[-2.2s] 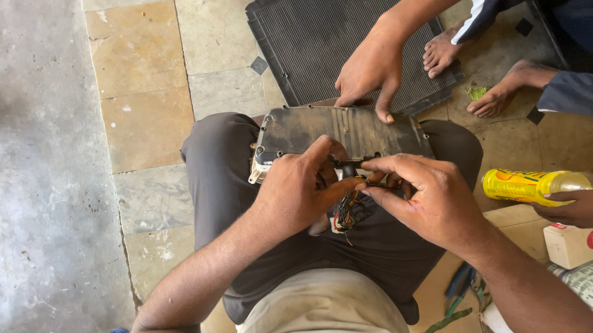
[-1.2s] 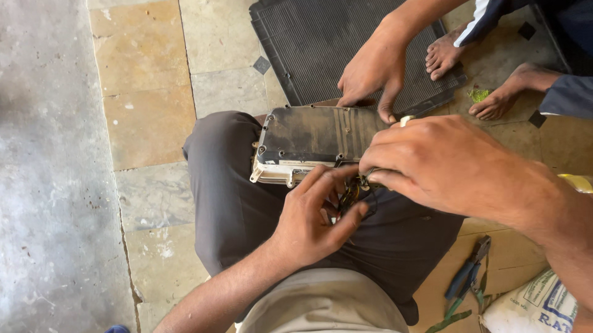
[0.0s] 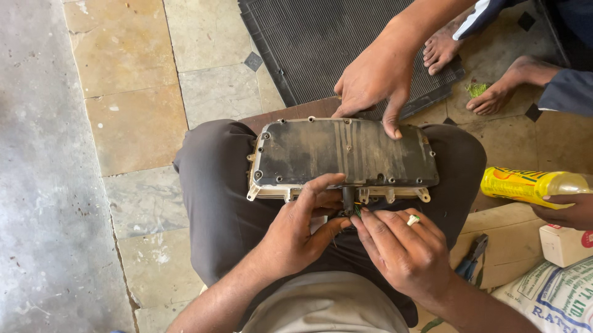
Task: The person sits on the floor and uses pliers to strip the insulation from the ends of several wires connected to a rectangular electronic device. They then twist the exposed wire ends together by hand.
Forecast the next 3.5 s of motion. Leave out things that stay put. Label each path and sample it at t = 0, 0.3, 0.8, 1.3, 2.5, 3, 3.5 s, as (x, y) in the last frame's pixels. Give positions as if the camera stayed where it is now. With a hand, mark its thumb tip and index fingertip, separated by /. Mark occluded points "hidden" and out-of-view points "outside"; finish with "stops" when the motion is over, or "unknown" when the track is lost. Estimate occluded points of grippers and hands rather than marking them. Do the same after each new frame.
black and white rectangular electronic device: (343, 157) (346, 157) (353, 157) (366, 150) (358, 149) (355, 148) (355, 153)
left hand: (345, 224)/(338, 178) (352, 223)/(351, 191) (363, 215)/(366, 192) (371, 191)/(358, 181) (349, 190)/(346, 178) (346, 196)/(346, 180) (358, 196)/(354, 182)
right hand: (357, 222)/(365, 210) (368, 219)/(378, 198) (391, 241)/(407, 186) (370, 219)/(389, 172) (369, 197)/(366, 182) (363, 190)/(371, 176) (370, 196)/(382, 176)

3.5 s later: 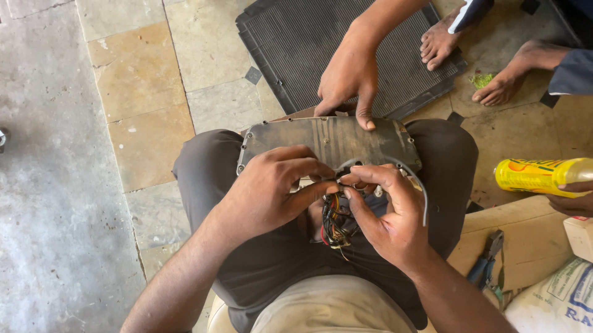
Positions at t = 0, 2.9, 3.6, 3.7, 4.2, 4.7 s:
black and white rectangular electronic device: (329, 150) hidden (302, 169) stops
multicolored wire bundle: (335, 217) (320, 226) stops
black electrical tape roll: hidden outside outside outside (253, 270) (254, 263)
right hand: (348, 191)/(356, 170) outside unknown

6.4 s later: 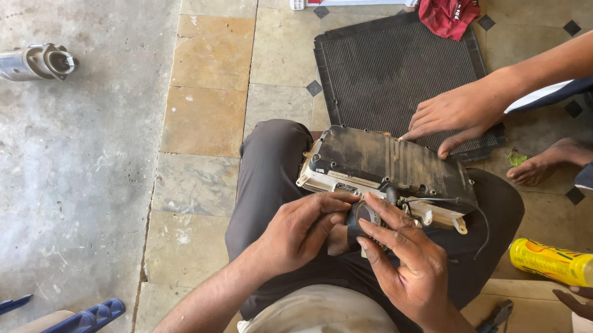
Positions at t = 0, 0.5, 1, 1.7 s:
black electrical tape roll: (364, 220) (355, 215) stops
left hand: (339, 219)/(341, 208) (333, 219)/(340, 203) (329, 220)/(337, 204) (332, 233)/(335, 216)

